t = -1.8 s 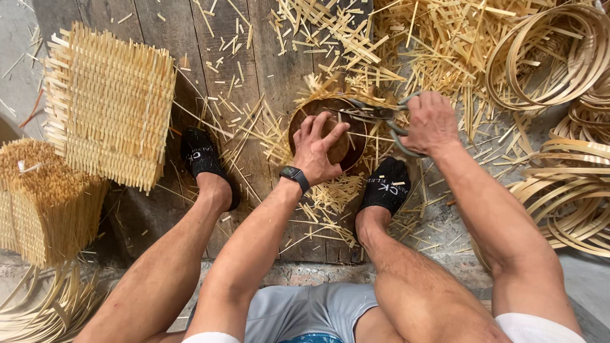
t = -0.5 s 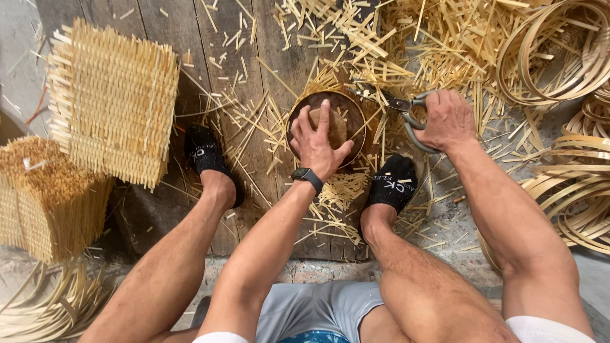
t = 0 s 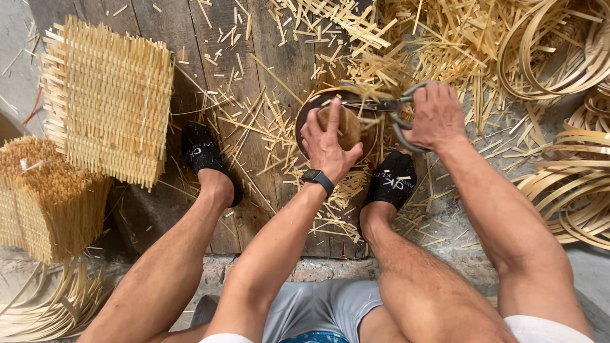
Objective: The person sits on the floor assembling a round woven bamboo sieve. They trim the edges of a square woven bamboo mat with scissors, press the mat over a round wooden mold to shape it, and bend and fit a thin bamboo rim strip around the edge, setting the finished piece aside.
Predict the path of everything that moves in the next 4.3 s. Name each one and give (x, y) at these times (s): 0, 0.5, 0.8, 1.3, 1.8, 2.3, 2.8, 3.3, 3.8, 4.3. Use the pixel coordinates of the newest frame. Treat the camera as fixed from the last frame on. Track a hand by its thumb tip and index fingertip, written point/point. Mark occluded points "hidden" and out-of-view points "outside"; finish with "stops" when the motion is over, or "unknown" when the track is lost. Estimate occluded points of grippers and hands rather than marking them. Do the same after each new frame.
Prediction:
large green-handled scissors: (389, 105) (386, 103) (414, 99) (445, 88) stops
round dark wooden mold: (335, 127) (335, 130) (335, 130) (344, 139) (342, 135) (343, 125) (335, 120) (347, 125) (400, 137) (370, 132)
round woven bamboo sieve: (335, 127) (336, 129) (335, 130) (346, 136) (343, 134) (343, 128) (332, 122) (314, 122) (259, 93) hidden
left hand: (361, 150)/(339, 99) (339, 162)/(358, 111) (343, 157)/(352, 108) (348, 94)/(338, 92) (304, 123)/(301, 124) (304, 131)/(307, 131) (306, 141)/(307, 137) (287, 118)/(301, 109) (250, 123)/(254, 125) (334, 112)/(341, 118)
right hand: (402, 118)/(425, 102) (406, 117)/(426, 104) (432, 110)/(442, 116) (374, 126)/(377, 126) (377, 137)/(381, 133) (379, 136)/(378, 126) (369, 138)/(381, 128) (354, 143)/(363, 118) (422, 147)/(406, 125) (400, 128)/(371, 120)

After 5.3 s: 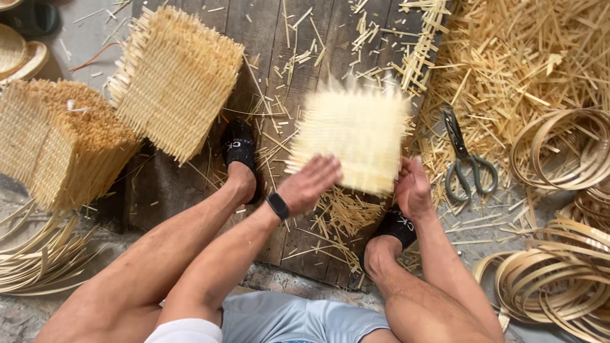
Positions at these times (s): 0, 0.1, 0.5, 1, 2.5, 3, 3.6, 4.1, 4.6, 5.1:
woven bamboo mat: (350, 138) (351, 143) (353, 148) (351, 155) stops
thin bamboo rim ring: hidden hidden hidden (566, 163) (589, 207) (599, 225) (424, 197) (463, 246) (416, 278) (393, 188)
bunch of bamboo rings: (562, 151) (562, 151) (562, 151) (575, 162) (546, 182) (566, 185) (540, 173) stops
left hand: (312, 176)/(341, 168) (321, 191)/(344, 178) (310, 147)/(303, 140) (285, 139)/(265, 124) (353, 154)/(353, 143) (443, 184)/(444, 176) (393, 159)/(402, 154) (402, 185)/(411, 194) (380, 146)/(364, 199) (335, 110)/(350, 128)
right hand: (415, 160)/(394, 158) (386, 164)/(390, 158) (381, 167)/(384, 163) (523, 179)/(545, 175) outside outside outside (510, 232)/(531, 211) (380, 208)/(392, 210) (516, 152)/(474, 166)

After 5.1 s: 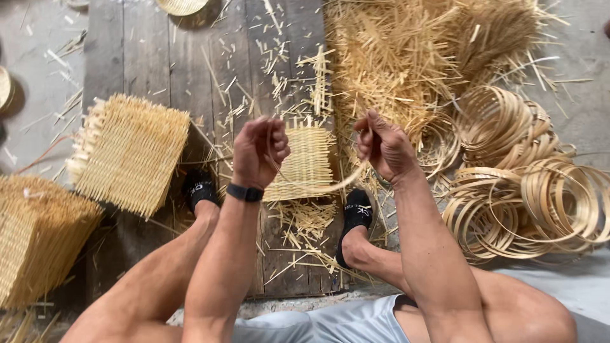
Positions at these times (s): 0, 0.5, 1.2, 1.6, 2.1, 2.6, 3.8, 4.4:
thin bamboo rim ring: (316, 157) (304, 158) (292, 169) (290, 167) (293, 168) (293, 168) (294, 171) (291, 175)
left hand: (261, 115)/(275, 125) (263, 123)/(271, 138) (260, 170)/(256, 167) (258, 172)/(254, 164) (262, 170)/(259, 164) (263, 167)/(259, 166) (289, 143)/(289, 144) (296, 159)/(284, 147)
right hand: (374, 110)/(358, 128) (343, 140)/(340, 138) (322, 164)/(322, 158) (318, 158)/(320, 157) (321, 157)/(322, 157) (318, 162)/(323, 158) (292, 154)/(292, 143) (345, 119)/(344, 123)

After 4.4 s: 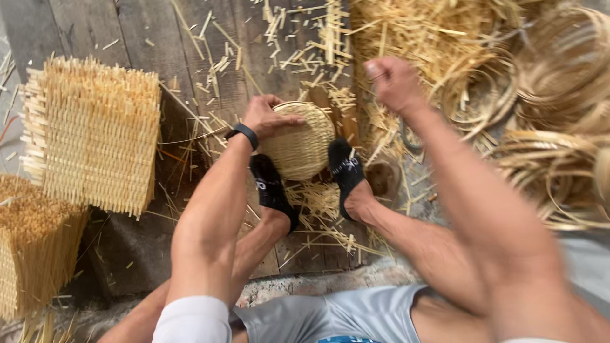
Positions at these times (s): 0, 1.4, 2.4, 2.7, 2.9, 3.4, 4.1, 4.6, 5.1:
large green-handled scissors: (406, 124) (414, 140) (372, 122) (364, 124) (371, 126) (362, 120) (370, 123) (370, 122) (366, 119)
round dark wooden mold: (381, 177) (321, 137) stops
woven bamboo mat: (297, 140) (323, 140) (316, 138) stops
thin bamboo rim ring: (297, 140) (320, 141) stops
left hand: (303, 120)/(286, 103) (334, 159)/(334, 116) (336, 163)/(312, 116) (334, 167)/(333, 122) (340, 156)/(310, 118) (330, 167)/(329, 121) (327, 172)/(329, 125) (336, 160)/(318, 117) (323, 169)/(335, 128)
right hand: (367, 64)/(366, 68) (405, 160)/(423, 156) (381, 126)/(399, 127) (378, 133)/(392, 125) (384, 131)/(397, 127) (378, 129)/(394, 121) (382, 128)/(397, 123) (382, 133)/(399, 124) (377, 131)/(397, 122)

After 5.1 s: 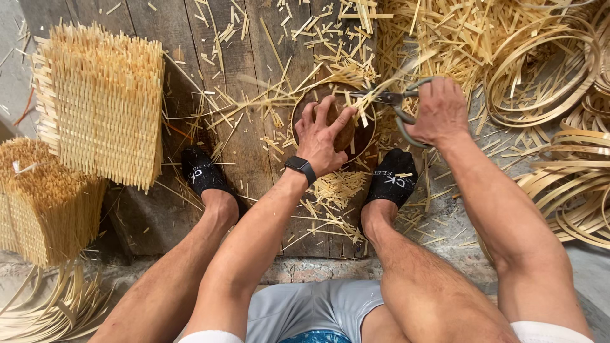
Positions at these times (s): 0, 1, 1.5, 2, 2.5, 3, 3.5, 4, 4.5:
large green-handled scissors: (393, 99) (387, 103) (387, 107) (447, 90) stops
round dark wooden mold: (334, 122) (330, 130) (335, 132) (333, 128) (340, 135) (338, 131) (341, 124) (342, 118) (364, 131)
woven bamboo mat: (334, 122) (330, 130) (335, 132) (334, 125) (342, 131) (339, 128) (343, 125) (343, 117) (353, 114)
thin bamboo rim ring: (334, 122) (330, 130) (335, 132) (334, 125) (342, 131) (339, 128) (343, 125) (343, 117) (356, 114)
left hand: (337, 155)/(354, 110) (329, 164)/(359, 120) (344, 164)/(362, 127) (322, 110)/(306, 116) (339, 89)/(332, 86) (298, 100)/(294, 102) (301, 118)/(305, 120) (322, 144)/(321, 139) (352, 130)/(344, 105)
right hand: (406, 113)/(430, 105) (405, 111)/(425, 103) (405, 118)/(424, 107) (448, 124)/(476, 102) (376, 125)/(383, 123) (377, 135)/(385, 132) (386, 127)/(381, 128) (375, 136)/(375, 137) (336, 149)/(364, 115)

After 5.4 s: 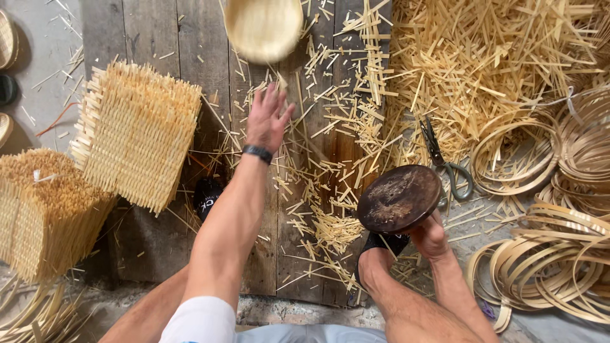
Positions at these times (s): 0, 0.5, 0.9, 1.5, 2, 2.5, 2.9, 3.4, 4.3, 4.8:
round dark wooden mold: (400, 199) (339, 171) (322, 161) (322, 161) (322, 161) (322, 161) hidden hidden hidden hidden
woven bamboo mat: (133, 143) (133, 143) (133, 143) (134, 131) (140, 132) (115, 142) (307, 158) (325, 170) (331, 182) (331, 182)
thin bamboo rim ring: hidden hidden hidden hidden hidden hidden hidden hidden (510, 158) (375, 216)
left hand: (274, 93)/(264, 86) (309, 154)/(310, 147) (190, 151)/(144, 122) (178, 173)/(142, 154) (134, 173)/(132, 175) (94, 163)/(91, 167) (269, 164)/(259, 148) (290, 169)/(279, 159) (240, 166)/(221, 155) (337, 153)/(352, 157)
right hand: (425, 214)/(404, 196) (375, 179)/(358, 171) (358, 180)/(353, 177) (371, 181)/(364, 181) (369, 181)/(362, 181) (368, 181)/(362, 180) (391, 163)/(374, 162) (359, 163)/(365, 155) (467, 172)/(467, 182) (394, 291)/(390, 266)

